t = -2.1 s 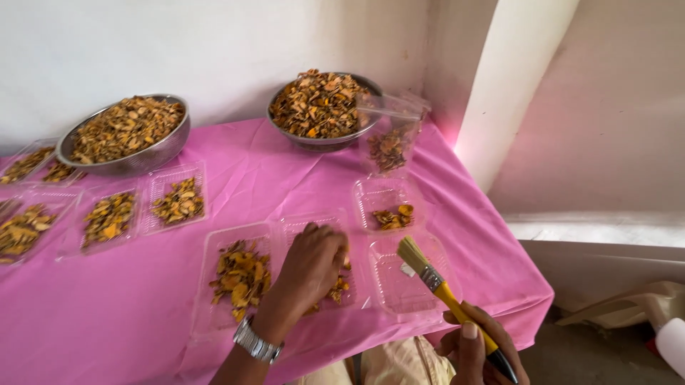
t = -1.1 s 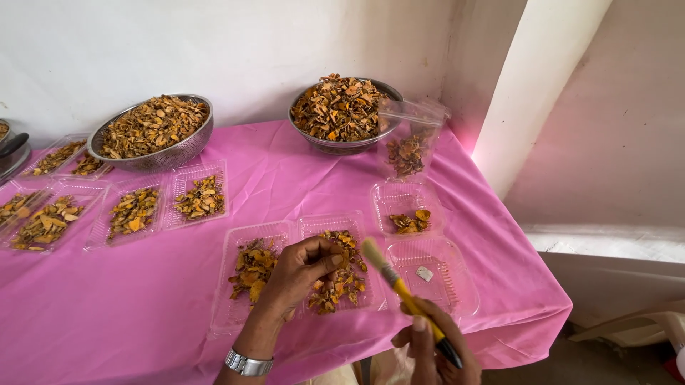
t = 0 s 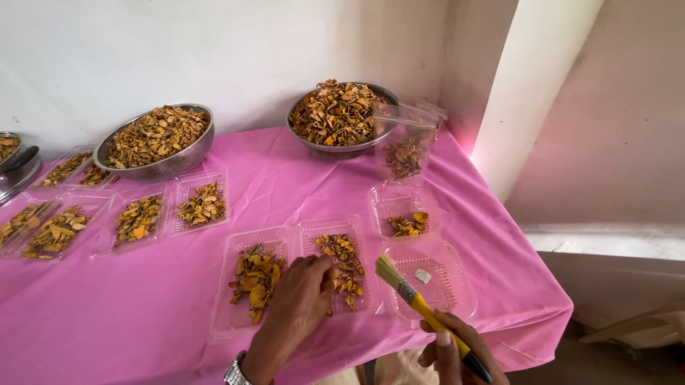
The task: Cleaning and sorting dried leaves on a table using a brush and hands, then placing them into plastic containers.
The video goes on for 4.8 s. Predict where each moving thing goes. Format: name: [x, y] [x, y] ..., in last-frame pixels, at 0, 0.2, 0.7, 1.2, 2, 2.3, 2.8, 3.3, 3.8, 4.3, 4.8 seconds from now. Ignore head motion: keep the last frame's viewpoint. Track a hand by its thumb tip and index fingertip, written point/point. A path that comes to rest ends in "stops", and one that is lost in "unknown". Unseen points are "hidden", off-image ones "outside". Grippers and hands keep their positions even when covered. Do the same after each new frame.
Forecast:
yellow-handled paintbrush: [428, 313] [394, 312] [422, 307] [452, 310] [378, 317] [391, 313] [451, 314] [449, 313] [385, 308] [458, 286] [496, 298]
small dried leaf piece: hidden [333, 265] [363, 247] hidden hidden hidden hidden hidden hidden hidden hidden
round orange dried leaf piece: hidden hidden hidden hidden [337, 273] [341, 279] [381, 225] hidden hidden hidden hidden
thin orange dried leaf piece: hidden hidden hidden hidden hidden hidden hidden hidden [335, 271] [366, 238] hidden
left hand: [331, 284]/[333, 280] [333, 271]/[332, 269] [364, 246]/[364, 246] [327, 281]/[337, 268] [331, 269]/[331, 264] [335, 273]/[337, 269] [373, 220]/[374, 222] [320, 289]/[327, 278] [331, 276]/[334, 275] [359, 244]/[360, 247] [342, 288]/[344, 276]
right hand: [443, 333]/[436, 315] [406, 332]/[403, 311] [440, 326]/[433, 309] [471, 332]/[462, 313] [388, 333]/[382, 320] [408, 326]/[398, 313] [473, 329]/[460, 316] [475, 325]/[461, 313] [400, 326]/[394, 310] [467, 311]/[465, 289] [511, 318]/[507, 300]

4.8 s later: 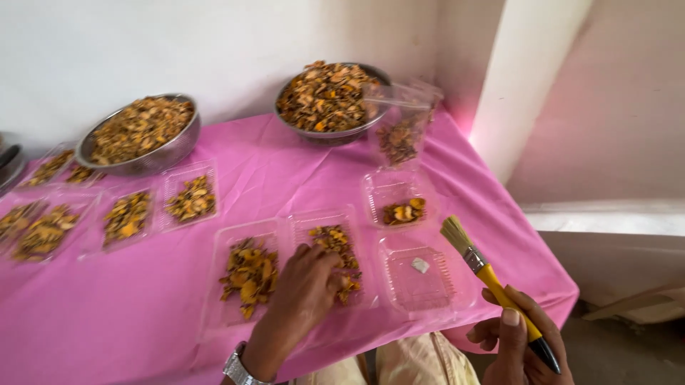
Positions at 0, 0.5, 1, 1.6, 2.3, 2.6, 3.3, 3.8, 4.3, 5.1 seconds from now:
yellow-handled paintbrush: [496, 289] [448, 301] [402, 311] [366, 317] [414, 293] [484, 294] [449, 305] [380, 301] [364, 309] [471, 302]
pale dried leaf piece: hidden hidden [324, 260] [325, 260] [346, 257] [391, 208] hidden hidden hidden hidden
small dried leaf piece: hidden hidden hidden hidden hidden hidden hidden [327, 256] [314, 263] [389, 210]
left hand: [338, 280]/[340, 268] [324, 278]/[331, 269] [318, 269]/[327, 264] [323, 274]/[330, 260] [345, 267]/[351, 258] [385, 209]/[400, 206] [311, 265]/[321, 259] [326, 260]/[329, 255] [312, 263]/[321, 255] [382, 210]/[389, 198]
right hand: [512, 310]/[508, 290] [467, 323]/[460, 302] [414, 325]/[406, 310] [379, 332]/[373, 314] [427, 321]/[423, 297] [502, 318]/[496, 295] [466, 329]/[460, 306] [387, 324]/[382, 300] [375, 322]/[366, 307] [492, 321]/[481, 302]

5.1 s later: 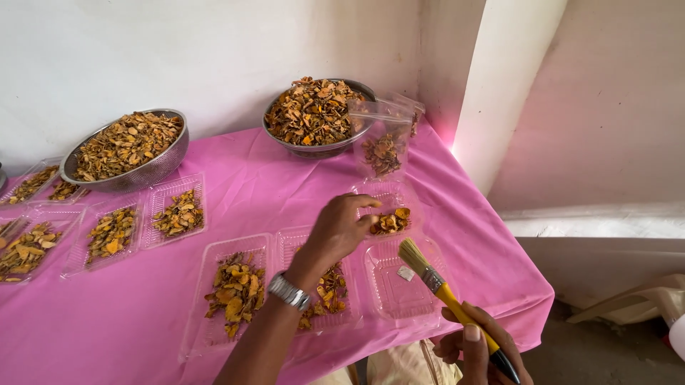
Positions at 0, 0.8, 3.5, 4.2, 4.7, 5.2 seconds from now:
yellow-handled paintbrush: [455, 307] [412, 310] hidden hidden hidden [367, 347]
left hand: [369, 220]/[376, 208] [319, 270]/[315, 267] unknown
right hand: [475, 324]/[465, 307] [428, 325]/[422, 307] unknown

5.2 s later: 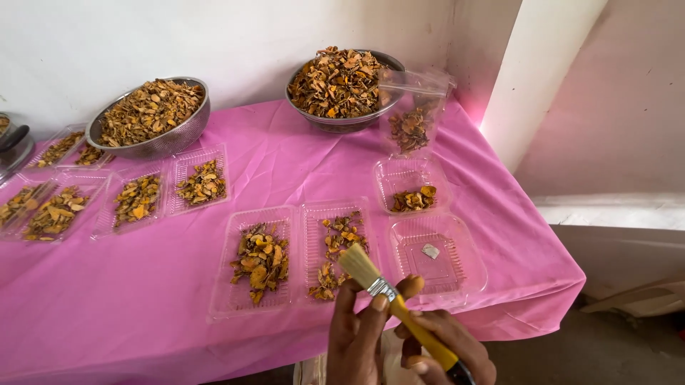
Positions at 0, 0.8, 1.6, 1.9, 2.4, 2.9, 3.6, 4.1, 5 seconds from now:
yellow-handled paintbrush: [407, 318] [488, 306] [453, 301] [443, 297] [420, 309] [422, 309] [478, 306] [501, 302] [499, 309]
yellow dried leaf piece: hidden hidden hidden hidden [357, 259] [360, 247] [391, 221] hidden hidden
small pale dried leaf chip: hidden hidden [384, 285] [384, 285] [384, 285] [384, 285] [384, 285] [384, 285] [386, 267]
left hand: [387, 302]/[387, 294] [341, 283]/[341, 271] [363, 279]/[363, 265] [361, 270]/[360, 266] [358, 262]/[357, 257] [356, 250]/[358, 243] [391, 224]/[393, 223] [374, 254]/[375, 258] [376, 295]/[381, 280]
right hand: [410, 358]/[411, 317] [507, 320]/[492, 306] [460, 311]/[447, 299] [446, 310]/[441, 291] [423, 314]/[413, 302] [424, 314]/[412, 302] [491, 315]/[469, 305] [521, 311]/[502, 298] [521, 323]/[504, 308]

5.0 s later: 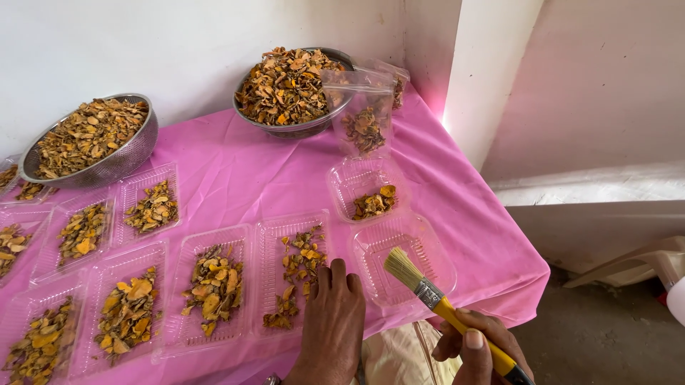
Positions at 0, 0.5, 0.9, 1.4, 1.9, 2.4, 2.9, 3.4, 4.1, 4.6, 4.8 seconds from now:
yellow-handled paintbrush: [454, 318] [416, 318] [371, 327] [466, 306] [441, 308] [368, 311] [356, 313] [455, 303] [392, 308] [345, 307] [356, 311]
small pale dried leaf chip: [342, 280] [340, 269] [310, 273] [358, 189] hidden hidden hidden hidden hidden hidden hidden
small dried leaf piece: hidden hidden hidden hidden hidden [296, 267] [298, 267] [361, 195] hidden hidden hidden
left hand: [341, 306]/[344, 290] [338, 274]/[338, 276] [313, 278]/[318, 274] [350, 193]/[356, 202] [294, 283]/[303, 265] [297, 267]/[303, 266] [295, 265]/[300, 265] [355, 198]/[359, 205] [299, 265]/[302, 259] [281, 278]/[281, 282] [290, 277]/[293, 276]
right hand: [474, 332]/[460, 315] [436, 338]/[422, 315] [385, 340]/[377, 321] [484, 319]/[472, 300] [460, 320]/[448, 302] [370, 325]/[364, 305] [356, 322]/[349, 307] [470, 311]/[458, 294] [396, 322]/[390, 300] [352, 323]/[345, 306] [373, 319]/[361, 304]

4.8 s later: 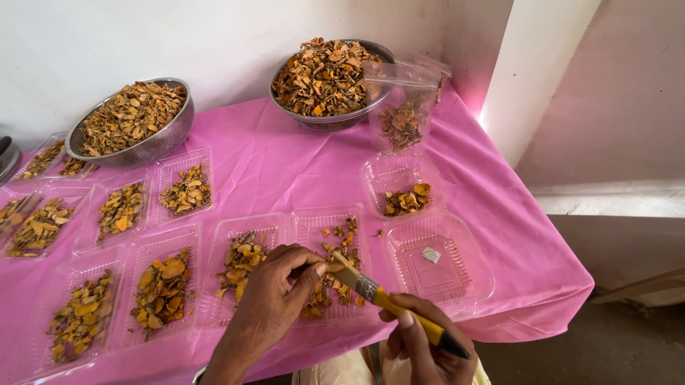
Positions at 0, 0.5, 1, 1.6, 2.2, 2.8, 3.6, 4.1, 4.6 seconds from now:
yellow-handled paintbrush: [394, 307] [505, 303] [509, 303] [412, 305] [475, 295] [436, 309] [473, 299] [479, 304] [463, 303]
pale dried leaf piece: [325, 266] [391, 195] hidden hidden hidden hidden hidden hidden hidden
tiny dark leaf fragment: [379, 233] [379, 233] [367, 239] [352, 247] hidden hidden hidden hidden hidden
tan dried leaf piece: hidden hidden hidden hidden hidden [325, 265] [383, 187] hidden hidden
left hand: [325, 268]/[327, 267] [388, 199]/[380, 205] [380, 236]/[377, 227] [364, 259]/[364, 259] [355, 226]/[350, 241] [321, 268]/[323, 270] [380, 194]/[384, 197] [338, 222]/[347, 212] [347, 231]/[350, 231]
right hand: [411, 317]/[399, 301] [521, 314]/[508, 292] [525, 316]/[513, 293] [427, 320]/[420, 300] [482, 309]/[479, 287] [443, 327]/[439, 302] [485, 309]/[477, 288] [492, 314]/[481, 292] [473, 315]/[465, 294]

